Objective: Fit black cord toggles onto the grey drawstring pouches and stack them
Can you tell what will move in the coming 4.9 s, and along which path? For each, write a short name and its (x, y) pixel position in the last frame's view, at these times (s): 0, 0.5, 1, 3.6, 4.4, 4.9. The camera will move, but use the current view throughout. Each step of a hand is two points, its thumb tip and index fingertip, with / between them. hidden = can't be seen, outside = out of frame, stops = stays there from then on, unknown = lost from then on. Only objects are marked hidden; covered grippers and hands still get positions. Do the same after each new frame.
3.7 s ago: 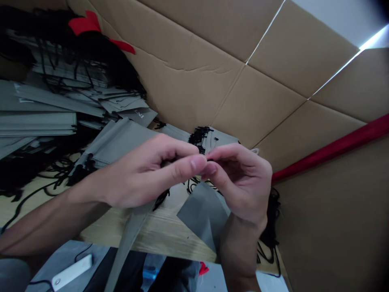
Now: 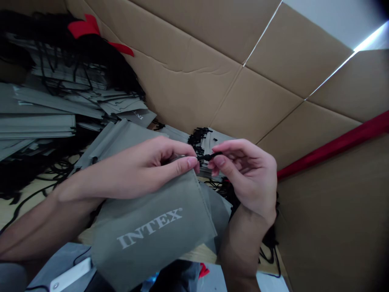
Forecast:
grey INTEX drawstring pouch: (152, 225) (149, 226) (195, 219) hidden hidden hidden
loose black cord: hidden hidden hidden (197, 159) (107, 31) (81, 116)
left hand: (204, 167)/(193, 180) (202, 159)/(198, 174) (212, 194)/(198, 199) unknown
right hand: (207, 160)/(212, 151) (201, 165)/(208, 149) (230, 161)/(235, 161) (191, 162)/(195, 161) (94, 35)/(99, 30) (85, 117)/(72, 107)

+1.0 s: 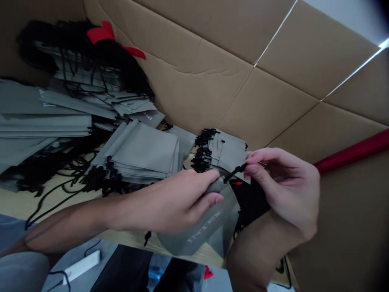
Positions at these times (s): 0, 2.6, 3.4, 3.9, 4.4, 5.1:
grey INTEX drawstring pouch: (205, 221) hidden hidden hidden hidden (179, 152)
loose black cord: hidden (204, 160) (131, 38) (96, 116) hidden hidden
right hand: (241, 164)/(246, 164) (198, 162)/(202, 162) (118, 42)/(124, 37) (100, 117)/(89, 108) (159, 122)/(156, 141) (215, 136)/(224, 133)

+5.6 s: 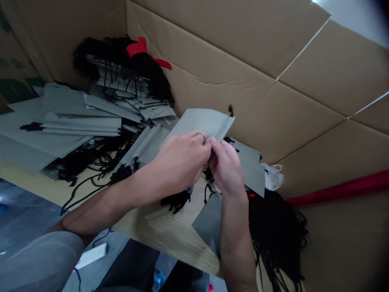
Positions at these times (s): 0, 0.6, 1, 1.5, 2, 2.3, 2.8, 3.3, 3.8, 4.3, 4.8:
grey INTEX drawstring pouch: (198, 130) (179, 146) (171, 159) (173, 160) (181, 157) (183, 158) (174, 148) (173, 144) (166, 148) stops
grey INTEX drawstring pouch: (200, 144) (200, 144) (200, 144) (200, 144) (200, 144) (200, 144) (198, 144) (206, 133) (241, 135) (225, 179) (220, 203)
left hand: (204, 160)/(203, 154) (181, 146)/(170, 151) (172, 137)/(165, 144) (178, 143)/(170, 150) (185, 158)/(173, 162) (182, 158)/(173, 162) (179, 161)/(175, 158) (183, 163)/(178, 161) (197, 171)/(195, 148) (224, 166)/(210, 174) (235, 186)/(228, 188)
right hand: (208, 134)/(202, 144) (189, 146)/(191, 155) (183, 155)/(189, 148) (213, 174)/(217, 173) (210, 190)/(213, 185) (204, 180)/(207, 174) (190, 152)/(194, 146) (203, 140)/(209, 137) (272, 142)/(265, 152) (257, 176)/(257, 169) (243, 174)/(244, 171)

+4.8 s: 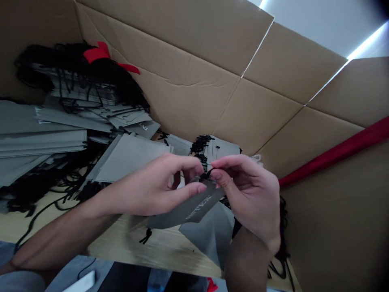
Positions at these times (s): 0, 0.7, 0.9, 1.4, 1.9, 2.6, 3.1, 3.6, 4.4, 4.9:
grey INTEX drawstring pouch: (188, 204) (192, 206) (192, 202) (195, 203) (194, 204) (184, 222) (194, 202) (188, 213) (192, 197) (188, 217)
left hand: (205, 184)/(200, 187) (205, 173)/(204, 173) (202, 173)/(203, 176) (194, 181)/(195, 184) (194, 182)/(197, 182) (193, 180)/(193, 185) (192, 185)/(200, 185) (195, 179)/(192, 186) (197, 180)/(196, 188) (196, 176)/(196, 181)
right hand: (211, 171)/(210, 168) (211, 177)/(209, 179) (210, 176)/(206, 178) (208, 180)/(205, 180) (207, 179)/(203, 180) (203, 185)/(202, 184) (211, 181)/(206, 183) (207, 185)/(204, 191) (211, 179)/(204, 185) (209, 181)/(206, 182)

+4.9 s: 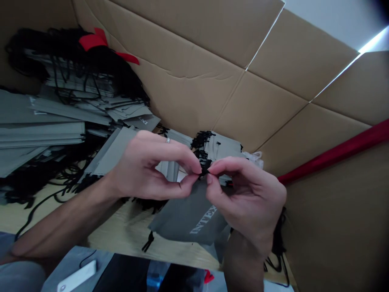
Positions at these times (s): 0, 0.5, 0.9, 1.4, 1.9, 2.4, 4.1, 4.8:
grey INTEX drawstring pouch: (190, 215) (194, 206) (191, 218) (203, 194) (198, 204) (193, 209) (143, 223) (188, 203)
left hand: (197, 172)/(197, 177) (198, 176)/(196, 181) (199, 181)/(197, 181) (200, 179)/(201, 181) (202, 178)/(201, 185) (208, 185)/(190, 197) unknown
right hand: (210, 176)/(207, 178) (211, 175)/(208, 184) (210, 181)/(209, 185) (211, 169)/(211, 173) (204, 179)/(209, 157) (212, 176)/(217, 172) (215, 176)/(218, 176) (196, 175)/(203, 182)

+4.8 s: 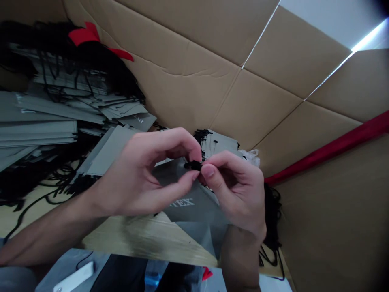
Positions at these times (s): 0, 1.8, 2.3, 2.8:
grey INTEX drawstring pouch: (182, 201) (147, 223) (148, 218) (116, 243)
left hand: (199, 171)/(198, 167) (181, 172)/(168, 190) (185, 167)/(162, 187) unknown
right hand: (191, 174)/(198, 180) (193, 194)/(193, 173) (192, 178)/(199, 191) (216, 167)/(212, 194)

